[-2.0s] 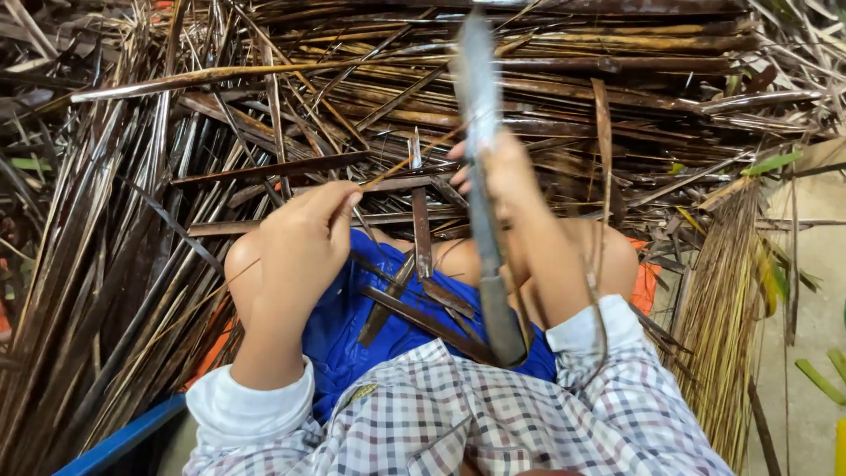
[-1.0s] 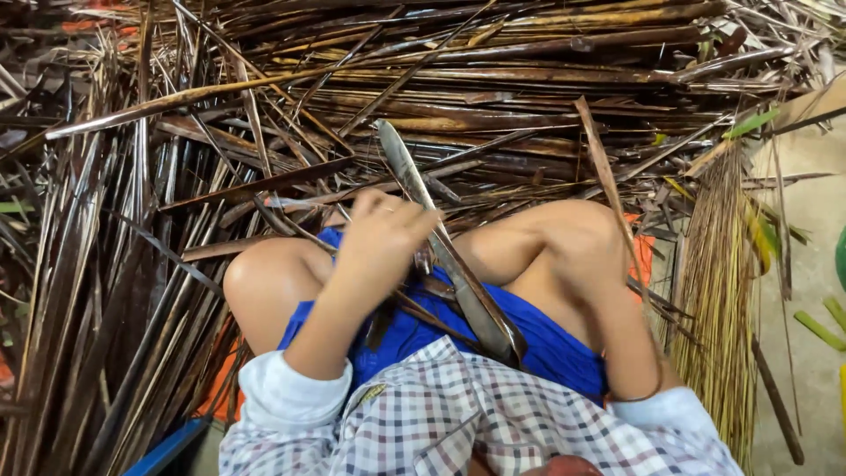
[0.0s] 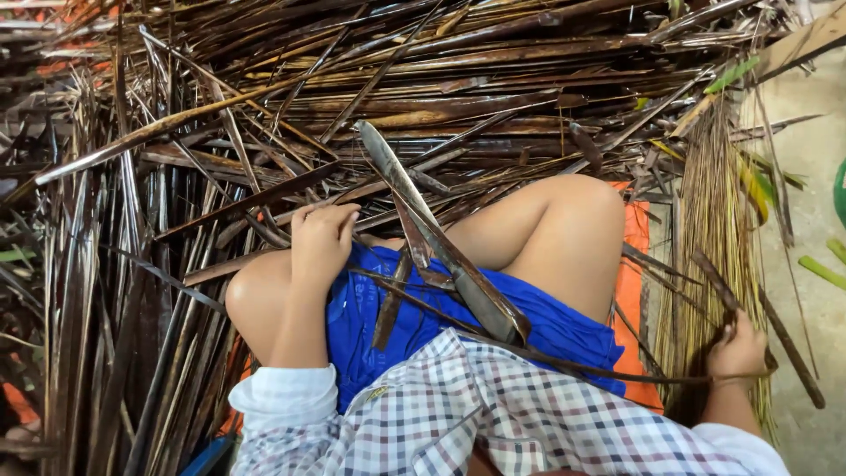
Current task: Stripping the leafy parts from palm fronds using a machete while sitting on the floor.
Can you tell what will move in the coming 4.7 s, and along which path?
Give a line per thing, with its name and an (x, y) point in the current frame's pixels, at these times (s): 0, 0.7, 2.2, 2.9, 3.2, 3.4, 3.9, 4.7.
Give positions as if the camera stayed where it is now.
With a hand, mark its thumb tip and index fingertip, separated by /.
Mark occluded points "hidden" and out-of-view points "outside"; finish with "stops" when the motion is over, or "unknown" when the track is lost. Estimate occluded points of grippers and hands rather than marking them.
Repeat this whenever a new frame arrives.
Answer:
brown palm leaflet with midrib: hidden hidden outside (351, 73) (237, 97) (222, 110) (148, 111) (196, 120)
long brown leaf strip: (661, 379) (574, 254) hidden hidden hidden hidden hidden hidden
narrow dark leaf strip: hidden hidden hidden hidden hidden (449, 224) (472, 64) (521, 100)
left hand: (352, 215)/(359, 208) (365, 229)/(374, 228) (340, 205)/(347, 197) (376, 176)/(389, 167) (300, 152)/(305, 140) (275, 155)/(270, 135) (230, 168)/(232, 140) (229, 176)/(260, 166)
right hand: (732, 325)/(735, 310) (699, 216)/(684, 212) outside (387, 115)/(376, 88) (408, 174)/(424, 191) (405, 188)/(431, 205) (427, 113)/(436, 89) (387, 208)/(391, 203)

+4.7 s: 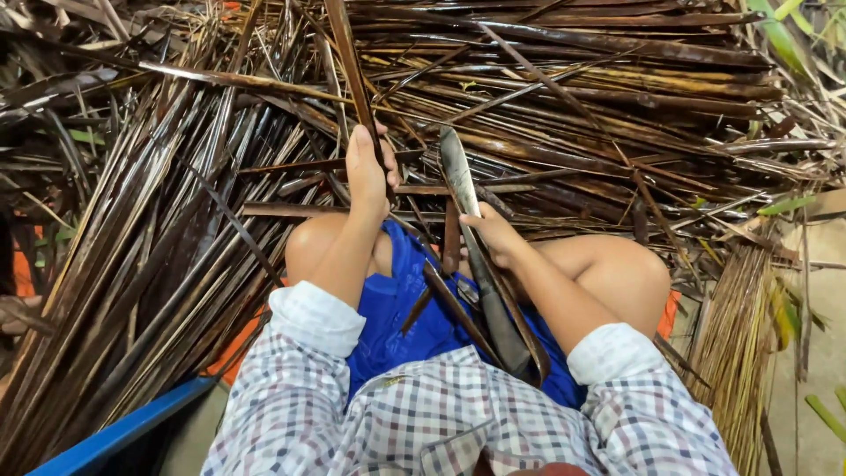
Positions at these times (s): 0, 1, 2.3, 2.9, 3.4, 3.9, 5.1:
machete: (477, 249) (579, 189) (489, 158) (544, 142) (477, 218) (505, 206) (478, 186)
brown palm leaflet with midrib: (352, 73) (358, 76) (415, 65) (208, 64) (144, 67) (303, 33) (607, 86)
left hand: (356, 130)/(383, 131) (366, 130)/(385, 131) (438, 145)/(426, 135) (305, 98)/(293, 101) (208, 118)/(186, 113) (303, 90)/(319, 94) (477, 167)/(471, 185)
right hand: (458, 212)/(460, 210) (570, 178)/(581, 141) (486, 172)/(482, 133) (538, 160)/(540, 125) (478, 223)/(469, 193) (515, 200)/(502, 180) (501, 209)/(499, 148)

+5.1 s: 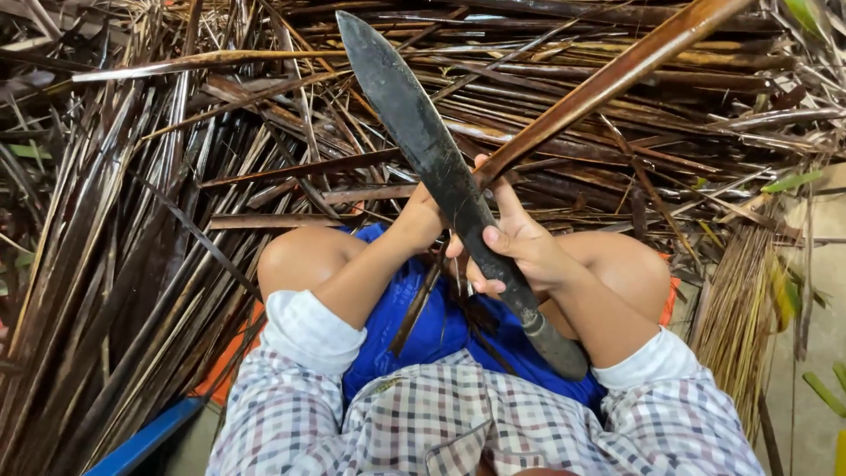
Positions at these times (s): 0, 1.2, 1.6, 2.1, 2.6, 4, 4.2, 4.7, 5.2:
machete: (459, 198) (498, 171) (498, 177) (475, 194) (502, 181) (602, 152) (614, 150) (614, 150) (625, 155)
brown palm leaflet with midrib: (601, 82) (550, 87) (555, 89) (536, 96) (562, 97) (521, 122) (492, 136) (388, 168) (465, 149)
left hand: (457, 174)/(451, 194) (402, 450)/(478, 457) (470, 187)/(472, 145) (470, 176)/(471, 171) (463, 173)/(465, 186) (259, 189)/(268, 194) (181, 194)/(197, 196) (67, 192)/(75, 183) (96, 177)/(95, 160)
right hand: (483, 233)/(479, 160) (510, 200)/(521, 137) (508, 202)/(521, 137) (487, 215)/(496, 150) (509, 200)/(523, 136) (612, 130)/(637, 87) (625, 128)/(650, 89) (622, 127)/(641, 88) (643, 127)/(685, 100)

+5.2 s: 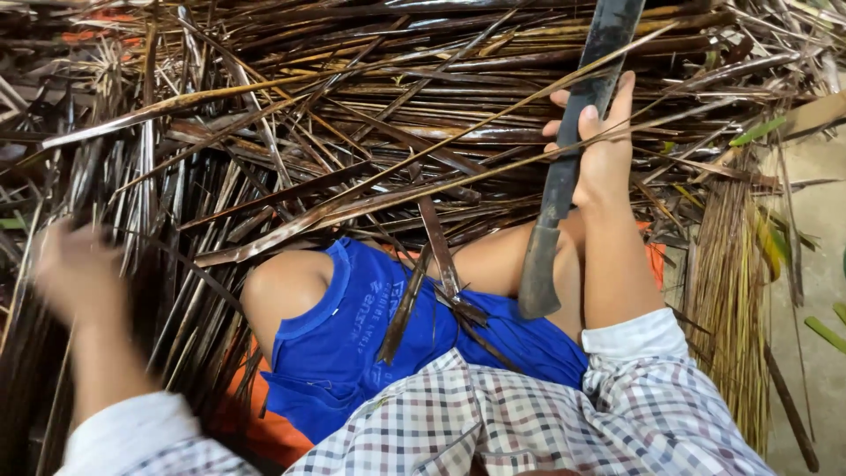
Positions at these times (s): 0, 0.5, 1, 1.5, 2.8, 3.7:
machete: (576, 132) (450, 159) (441, 162) (433, 173) (539, 139) (559, 135)
brown palm leaflet with midrib: (423, 152) (471, 91) (530, 90) (504, 97) (506, 143) (418, 167)
left hand: (75, 236)/(72, 220) (430, 152)/(444, 124) (432, 179)/(442, 159) (420, 178)/(438, 176) (357, 191)/(386, 162) (188, 244)/(195, 235)
right hand: (585, 103)/(625, 70) (473, 196)/(480, 122) (470, 207)/(463, 139) (465, 218)/(453, 148) (547, 150)/(555, 89) (566, 136)/(576, 81)

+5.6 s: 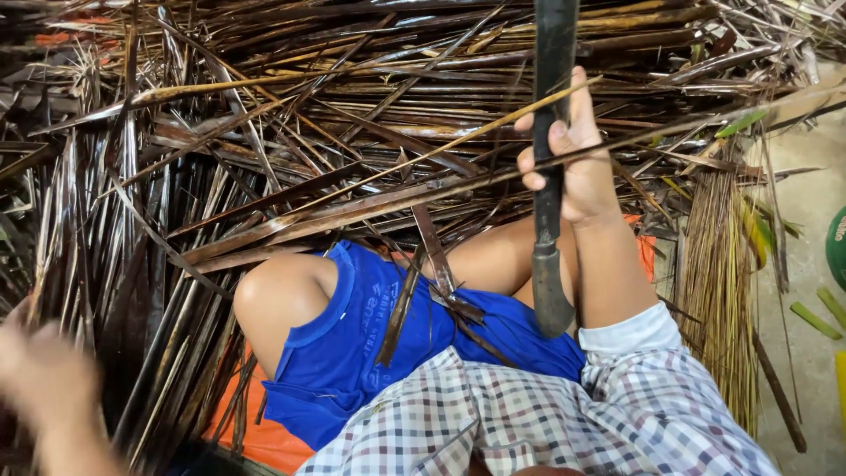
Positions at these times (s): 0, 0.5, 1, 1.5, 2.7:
machete: (551, 126) (448, 166) (432, 173) (476, 155) (515, 147)
brown palm leaflet with midrib: (383, 172) (472, 134) (510, 106) (507, 115) (444, 161)
left hand: (75, 310)/(56, 279) (406, 176)/(421, 146) (412, 200)/(431, 189) (377, 224)/(397, 193) (253, 289)/(280, 261)
right hand: (551, 127)/(570, 65) (466, 203)/(471, 130) (462, 214)/(457, 140) (491, 191)/(490, 118) (523, 177)/(532, 102)

